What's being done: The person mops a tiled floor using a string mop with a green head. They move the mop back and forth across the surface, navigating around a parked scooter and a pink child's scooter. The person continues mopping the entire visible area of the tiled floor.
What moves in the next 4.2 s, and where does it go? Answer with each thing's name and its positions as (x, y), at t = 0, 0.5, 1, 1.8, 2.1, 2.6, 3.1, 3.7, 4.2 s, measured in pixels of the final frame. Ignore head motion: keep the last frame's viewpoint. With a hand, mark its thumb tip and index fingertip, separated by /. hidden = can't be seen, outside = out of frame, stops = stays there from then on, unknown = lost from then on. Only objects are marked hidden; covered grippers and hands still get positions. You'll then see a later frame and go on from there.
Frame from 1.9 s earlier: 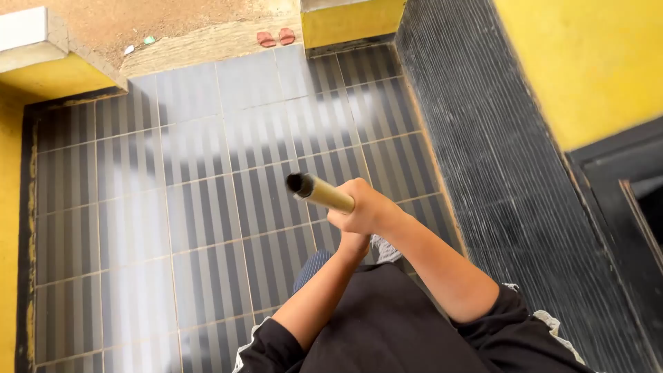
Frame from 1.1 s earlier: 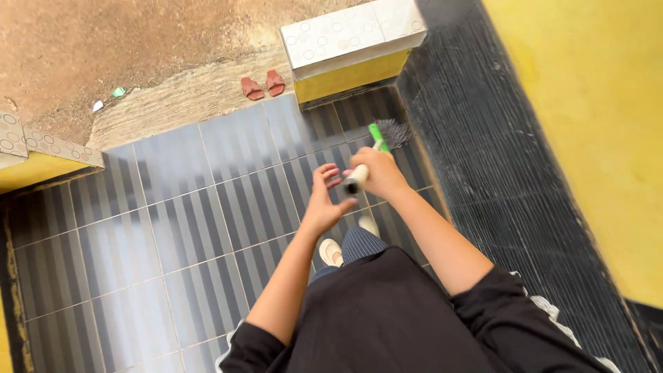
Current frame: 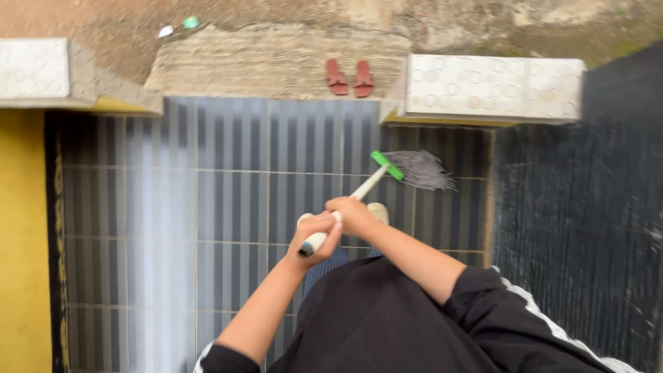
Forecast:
string mop with green head and white handle: (371, 182) (212, 212) (352, 180) (424, 194) (295, 173) (108, 211) (169, 195) (383, 220) (212, 189)
left hand: (339, 225)/(324, 244) (200, 275)/(204, 291) (322, 213)/(315, 226) (389, 239)/(378, 240) (261, 225)/(256, 232) (111, 270)/(114, 280) (125, 246)/(124, 261) (346, 251)/(341, 254) (180, 236)/(178, 242)
right hand: (332, 224)/(331, 219) (223, 262)/(219, 259) (316, 205)/(311, 202) (377, 226)/(378, 210) (272, 214)/(272, 205) (153, 264)/(153, 255) (170, 232)/(174, 226) (354, 232)/(357, 231) (199, 211)/(214, 213)

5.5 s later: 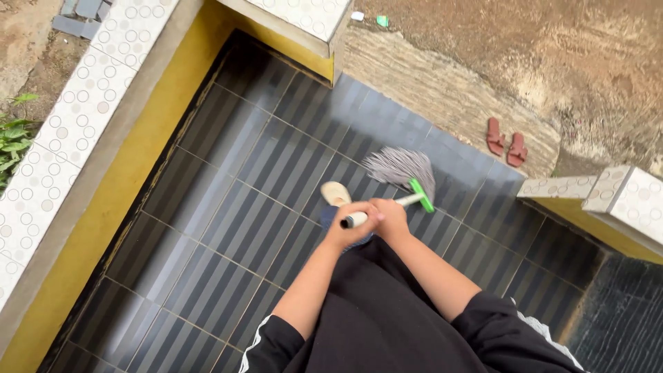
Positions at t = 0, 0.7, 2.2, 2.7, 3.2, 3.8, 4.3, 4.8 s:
string mop with green head and white handle: (405, 200) (248, 67) (90, 121) (83, 143) (117, 42) (53, 44) outside outside
left hand: (376, 215)/(373, 222) (217, 89)/(211, 99) (74, 158)/(98, 146) (71, 204)/(86, 196) (147, 66)/(148, 77) (106, 87)/(110, 104) (36, 274)/(34, 288) (48, 280)/(45, 288)
right hand: (369, 214)/(371, 212) (232, 111)/(235, 112) (50, 171)/(56, 172) (31, 200)/(46, 202) (84, 90)/(105, 93) outside/(24, 108) outside outside

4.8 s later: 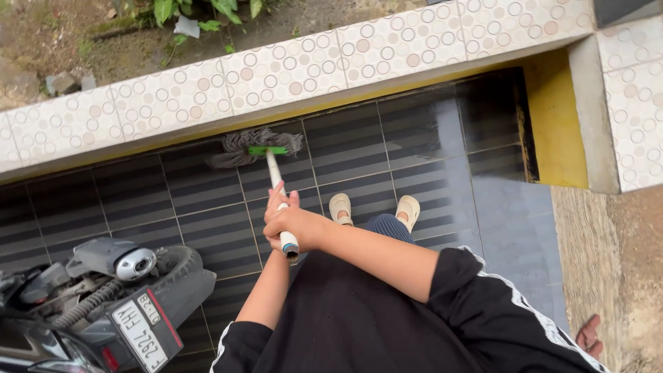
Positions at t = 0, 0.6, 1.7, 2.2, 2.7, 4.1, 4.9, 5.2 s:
string mop with green head and white handle: (275, 174) (501, 142) (251, 223) (428, 211) (518, 230) (357, 292) (573, 263) (506, 290)
left hand: (299, 197)/(294, 203) (482, 189)/(470, 184) (280, 241)/(274, 252) (432, 234)/(418, 247) (504, 270)/(484, 263) (370, 301)/(353, 309) (525, 299)/(519, 294) (483, 314)/(468, 315)
right hand: (266, 239)/(281, 240) (453, 185)/(457, 196) (246, 280)/(262, 278) (396, 261)/(403, 265) (474, 272)/(486, 289) (329, 344)/(339, 354) (521, 310)/(526, 326) (470, 341)/(476, 361)

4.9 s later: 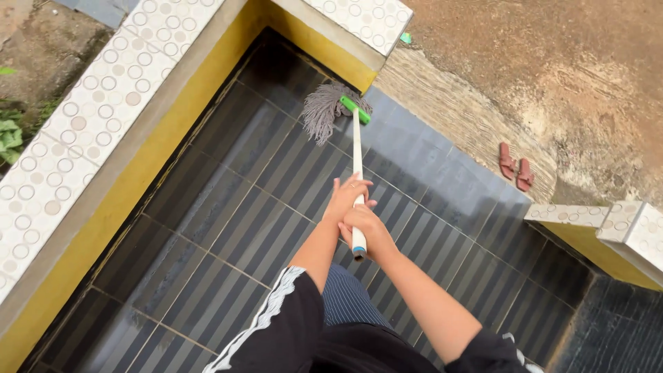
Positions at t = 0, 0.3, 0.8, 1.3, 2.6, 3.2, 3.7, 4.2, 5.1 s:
string mop with green head and white handle: (357, 148) (306, 224) outside outside (320, 369) (402, 329) (454, 314) (388, 313) (522, 318)
left hand: (372, 203)/(364, 203) (333, 252)/(323, 264) outside outside outside (391, 356)/(405, 370) (389, 328)/(395, 301) outside (519, 370)/outside
right hand: (339, 225)/(353, 235) (286, 303)/(309, 314) outside outside outside outside (422, 322)/(429, 343) (315, 340)/(320, 332) (440, 328)/(438, 324)

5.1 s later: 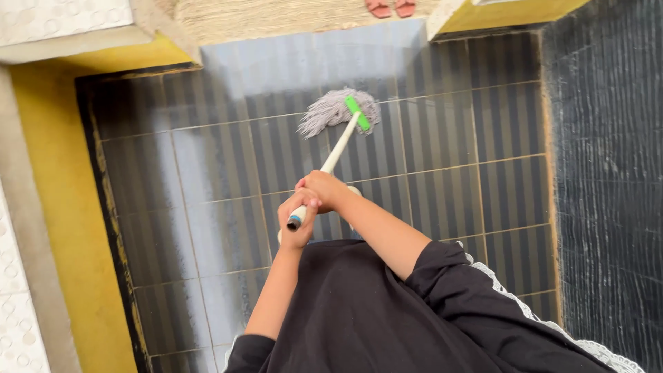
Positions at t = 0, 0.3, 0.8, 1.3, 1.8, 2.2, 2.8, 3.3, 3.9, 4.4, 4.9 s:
string mop with green head and white handle: (340, 147) (424, 120) (366, 122) (208, 233) (242, 221) (347, 160) (545, 110) (524, 127) (326, 239) (421, 211) (593, 172)
left hand: (319, 197)/(316, 213) (406, 163)/(402, 173) (323, 160)/(326, 169) (205, 287)/(220, 309) (195, 288)/(211, 307) (313, 199)/(315, 222) (538, 124)/(522, 136) (497, 172)/(498, 175) (347, 289)/(350, 316) (408, 262)/(405, 287) (593, 200)/(583, 211)
right hand: (304, 205)/(306, 202) (381, 170)/(380, 170) (312, 175)/(320, 169) (219, 298)/(230, 280) (222, 291)/(228, 285) (305, 213)/(307, 214) (487, 137)/(485, 138) (452, 174)/(453, 173) (317, 288)/(324, 284) (381, 267)/(379, 266) (527, 194)/(519, 196)

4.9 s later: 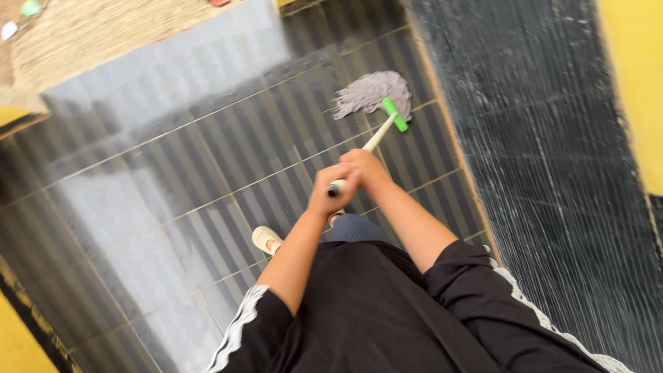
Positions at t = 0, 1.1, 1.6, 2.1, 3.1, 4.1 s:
string mop with green head and white handle: (379, 135) (189, 267) (263, 214) (405, 163) (184, 354) (417, 206)
left hand: (356, 172)/(353, 185) (209, 327)/(220, 349) (246, 263)/(246, 285) (397, 202)/(390, 211) outside (406, 250)/(399, 263)
right hand: (345, 170)/(342, 173) (233, 305)/(228, 305) (256, 261)/(251, 259) (383, 186)/(381, 186) (227, 367)/(226, 368) (389, 228)/(392, 229)

